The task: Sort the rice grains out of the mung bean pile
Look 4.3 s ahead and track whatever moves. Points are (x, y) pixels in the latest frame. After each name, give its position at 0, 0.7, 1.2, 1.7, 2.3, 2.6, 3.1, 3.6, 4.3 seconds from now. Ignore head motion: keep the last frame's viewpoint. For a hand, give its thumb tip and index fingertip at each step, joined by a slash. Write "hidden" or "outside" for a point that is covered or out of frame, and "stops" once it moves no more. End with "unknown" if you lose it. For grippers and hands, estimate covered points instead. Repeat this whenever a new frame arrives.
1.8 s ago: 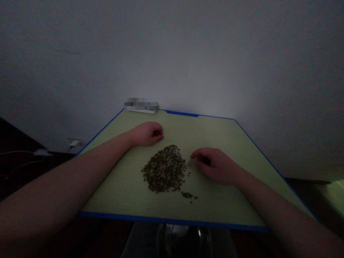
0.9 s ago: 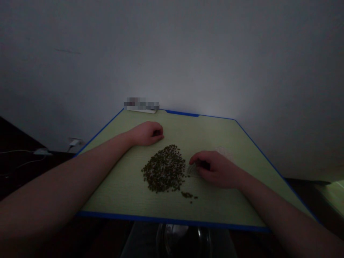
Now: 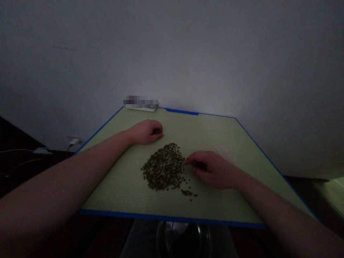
clear plastic protractor: (191, 168) (191, 172) (194, 177) (194, 176) (194, 175) (192, 175) (194, 181) (193, 177) (192, 178)
right hand: (197, 170)/(185, 167) (199, 173)/(186, 170) (203, 177)/(190, 175) (202, 176)/(189, 174) (203, 175)/(189, 173) (200, 175)/(187, 172) (202, 179)/(189, 179) (202, 177)/(189, 174) (200, 179)/(188, 176)

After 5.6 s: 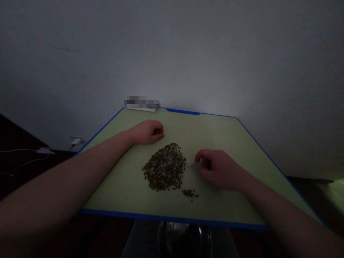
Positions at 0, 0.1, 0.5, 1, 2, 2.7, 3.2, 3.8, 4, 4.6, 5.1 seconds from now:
clear plastic protractor: (200, 166) (205, 164) (205, 165) (199, 165) (215, 159) (215, 156) (194, 173) (191, 178) (189, 180) (189, 181) (188, 186)
right hand: (204, 170)/(196, 166) (208, 166)/(201, 162) (210, 164)/(202, 160) (203, 165)/(197, 160) (215, 156)/(211, 152) (217, 152)/(212, 149) (199, 176)/(189, 173) (197, 179)/(184, 176) (197, 180)/(184, 179) (197, 181)/(183, 181) (197, 184)/(183, 184)

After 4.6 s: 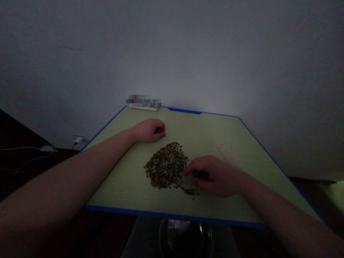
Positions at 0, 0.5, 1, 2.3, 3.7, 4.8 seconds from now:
clear plastic protractor: (190, 180) (190, 185) (190, 187) (194, 176) (201, 161) (212, 160)
small cluster of mung beans: (191, 192) (190, 193) (191, 196) (191, 199) stops
right hand: (198, 179)/(184, 179) (198, 182)/(184, 182) (198, 185)/(184, 185) (201, 177)/(190, 174) (206, 162)/(198, 158) (213, 161)/(207, 158)

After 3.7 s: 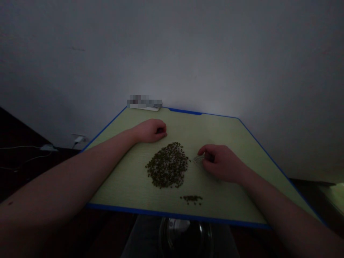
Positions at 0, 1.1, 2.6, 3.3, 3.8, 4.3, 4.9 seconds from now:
clear plastic protractor: (202, 161) (213, 161) (190, 202) (189, 206) (208, 182) (249, 183) (244, 178)
right hand: (207, 162)/(199, 158) (213, 161)/(208, 159) (196, 200)/(182, 200) (198, 204)/(184, 201) (214, 184)/(213, 182) (261, 190)/(260, 181) (256, 183)/(253, 173)

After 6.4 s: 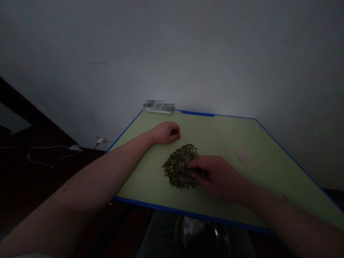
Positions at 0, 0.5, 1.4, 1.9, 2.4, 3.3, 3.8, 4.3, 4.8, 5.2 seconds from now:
clear plastic protractor: (189, 172) (189, 175) (212, 158) (193, 207) (193, 195) (209, 215) (209, 211) (216, 197) (219, 181) (214, 171)
right hand: (195, 174)/(188, 174) (194, 177)/(186, 177) (220, 161)/(208, 156) (212, 216)/(190, 210) (207, 202)/(193, 198) (223, 212)/(213, 224) (225, 213)/(214, 226) (230, 196)/(216, 199) (231, 181)/(215, 176) (224, 170)/(212, 167)

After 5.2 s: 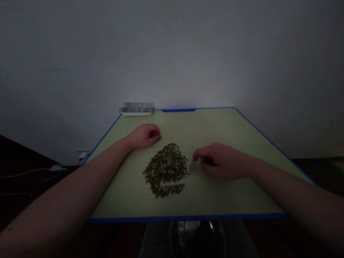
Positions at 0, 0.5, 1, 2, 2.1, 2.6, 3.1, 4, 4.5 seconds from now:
clear plastic protractor: (197, 167) (191, 175) (190, 180) (192, 169) (190, 170) (190, 181) (188, 185) (188, 187) (187, 185)
right hand: (206, 165)/(195, 163) (201, 174)/(187, 173) (201, 178)/(188, 178) (200, 172)/(188, 170) (198, 173)/(185, 170) (201, 180)/(187, 178) (199, 184)/(187, 184) (199, 186)/(189, 189) (194, 185)/(183, 184)

